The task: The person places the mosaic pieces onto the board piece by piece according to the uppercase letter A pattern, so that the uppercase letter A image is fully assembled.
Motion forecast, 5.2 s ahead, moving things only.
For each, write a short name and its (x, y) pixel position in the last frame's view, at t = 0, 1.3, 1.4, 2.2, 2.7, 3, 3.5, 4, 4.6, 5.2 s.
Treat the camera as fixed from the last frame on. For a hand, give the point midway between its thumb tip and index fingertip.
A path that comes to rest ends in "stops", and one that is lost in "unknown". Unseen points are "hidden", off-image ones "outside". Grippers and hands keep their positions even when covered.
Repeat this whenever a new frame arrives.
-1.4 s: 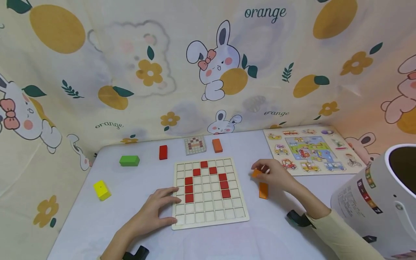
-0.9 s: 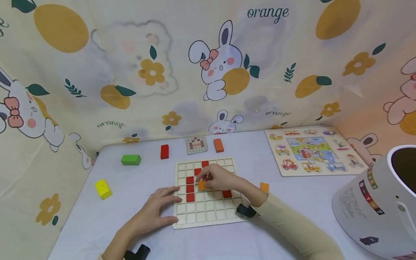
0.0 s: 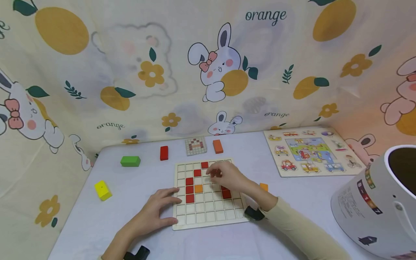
orange square mosaic tile: (264, 187) (263, 188) (264, 188) (209, 184) (207, 187) stops
orange square mosaic tile: (264, 197) (264, 197) (264, 197) (264, 197) (264, 197) (264, 197) (264, 197) (263, 196) (256, 193) (216, 187)
right hand: (214, 178) (266, 187) (266, 186) (212, 181) (209, 186) (210, 186) (237, 183) (263, 193) (256, 192) (218, 185)

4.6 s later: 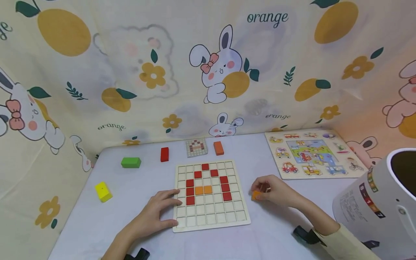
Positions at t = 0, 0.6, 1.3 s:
orange square mosaic tile: (257, 195) (216, 189) (217, 189)
right hand: (257, 194) (219, 187) (219, 187)

